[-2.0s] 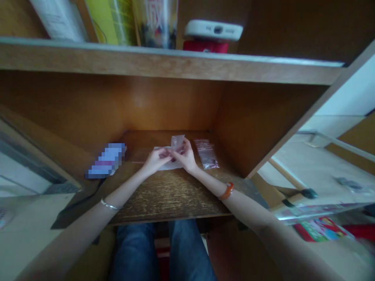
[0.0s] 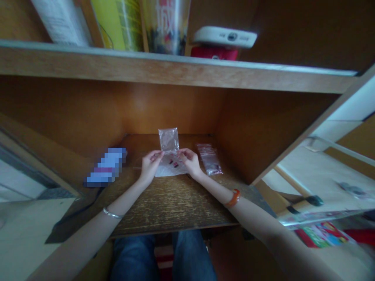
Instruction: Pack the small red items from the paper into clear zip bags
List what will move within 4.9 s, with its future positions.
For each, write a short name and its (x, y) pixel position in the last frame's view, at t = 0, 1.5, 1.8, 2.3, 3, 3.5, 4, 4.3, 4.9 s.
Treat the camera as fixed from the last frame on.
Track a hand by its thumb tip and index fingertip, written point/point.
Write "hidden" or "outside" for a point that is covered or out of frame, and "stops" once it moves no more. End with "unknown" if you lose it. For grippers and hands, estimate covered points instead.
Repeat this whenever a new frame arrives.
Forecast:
clear zip bag with red seal: (169, 140) (170, 148) (170, 153) stops
left hand: (165, 153)/(163, 153) (165, 154)/(164, 154) (165, 154)/(164, 155) (167, 155)/(167, 155) (168, 156)/(168, 156) stops
right hand: (179, 152)/(178, 154) (178, 152)/(177, 153) (177, 153)/(176, 154) (176, 154)/(176, 155) (173, 156)/(173, 159) stops

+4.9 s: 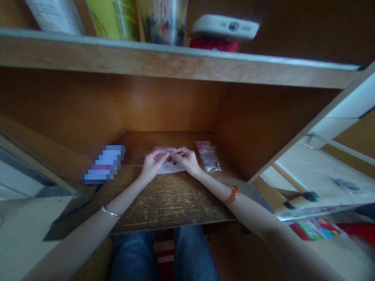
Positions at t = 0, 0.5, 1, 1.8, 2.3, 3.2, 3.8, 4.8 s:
clear zip bag with red seal: (169, 152) (172, 151) (172, 153) (174, 153) (177, 151) (144, 158) (139, 158) (140, 157)
left hand: (168, 154)/(169, 154) (169, 154)/(168, 154) (172, 156)/(174, 160) (171, 155)/(169, 163) (168, 152)/(168, 153) unknown
right hand: (172, 153)/(172, 155) (172, 153)/(173, 156) (171, 157)/(173, 162) (170, 156)/(181, 163) (166, 164)/(181, 167) (160, 173)/(158, 171) (146, 171)/(148, 168) (146, 172)/(147, 164)

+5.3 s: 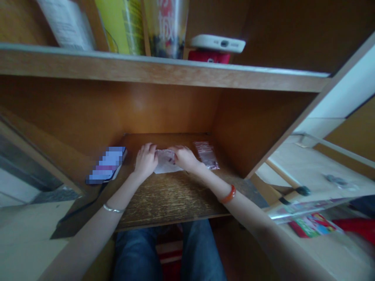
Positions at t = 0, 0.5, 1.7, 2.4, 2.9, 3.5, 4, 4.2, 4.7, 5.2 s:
clear zip bag with red seal: (207, 156) (207, 158) (180, 167) (177, 165) (169, 155) (173, 160) (172, 159) (170, 159) (173, 158) (176, 153)
left hand: (156, 152)/(157, 146) (178, 169)/(187, 167) (177, 160)/(173, 162) (176, 161)/(178, 161) (175, 162)/(178, 158) (172, 158)/(173, 158) (171, 158)/(173, 160) (166, 154)/(167, 156) (168, 158)/(174, 157) (171, 158)/(174, 148)
right hand: (176, 155)/(167, 152) (208, 155)/(199, 153) (180, 164)/(178, 162) (181, 158)/(180, 159) (177, 160)/(177, 160) (175, 158)/(176, 160) (176, 160)/(176, 162) (176, 164)/(174, 165) (177, 161)/(176, 162) (175, 157)/(176, 160)

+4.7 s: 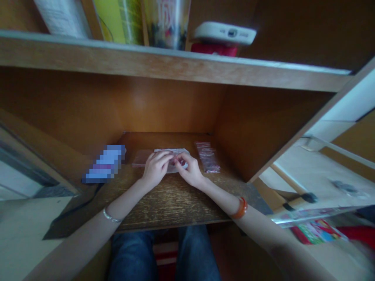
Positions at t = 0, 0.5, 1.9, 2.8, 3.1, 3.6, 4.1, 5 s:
left hand: (167, 159)/(174, 157) (171, 159)/(174, 148) (165, 152)/(167, 160) (167, 164)/(169, 153) (172, 166)/(171, 151) (173, 165)/(169, 151) (172, 165)/(170, 152) (172, 165)/(167, 154)
right hand: (176, 162)/(175, 163) (175, 157)/(176, 161) (176, 158)/(183, 146) (175, 161)/(180, 146) (174, 161)/(179, 146) (175, 159)/(175, 149) (174, 156)/(171, 156) (174, 147)/(169, 150)

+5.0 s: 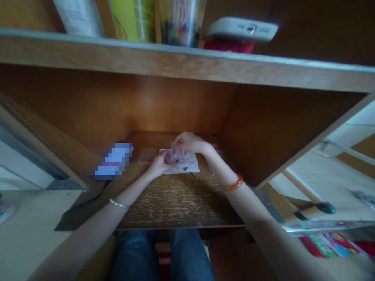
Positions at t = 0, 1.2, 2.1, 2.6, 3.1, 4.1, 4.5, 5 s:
clear zip bag with red seal: (177, 152) (174, 151) (171, 141) (172, 142) (171, 147) (167, 141) (168, 141) (170, 136)
left hand: (177, 165)/(173, 154) (178, 163)/(171, 154) (174, 153)/(166, 147) (172, 151)/(170, 153) (168, 146)/(170, 153) (175, 152)/(174, 156) (175, 151)/(173, 157) (174, 151)/(170, 155)
right hand: (181, 147)/(176, 150) (171, 150)/(174, 150) (175, 143)/(176, 146) (174, 132)/(176, 140) (172, 151)/(174, 154) (174, 148)/(178, 151) (177, 153)/(179, 154) (181, 150)/(181, 151)

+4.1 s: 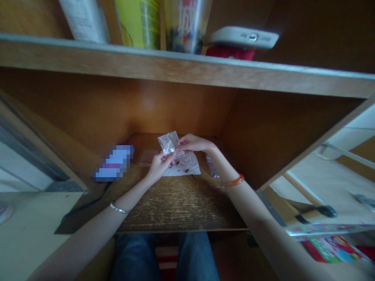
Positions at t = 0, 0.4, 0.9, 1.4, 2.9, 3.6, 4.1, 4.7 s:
left hand: (176, 154)/(175, 158) (176, 154)/(174, 159) (175, 153)/(171, 157) (173, 152)/(169, 154) (173, 153)/(170, 153) (174, 153)/(172, 155) stops

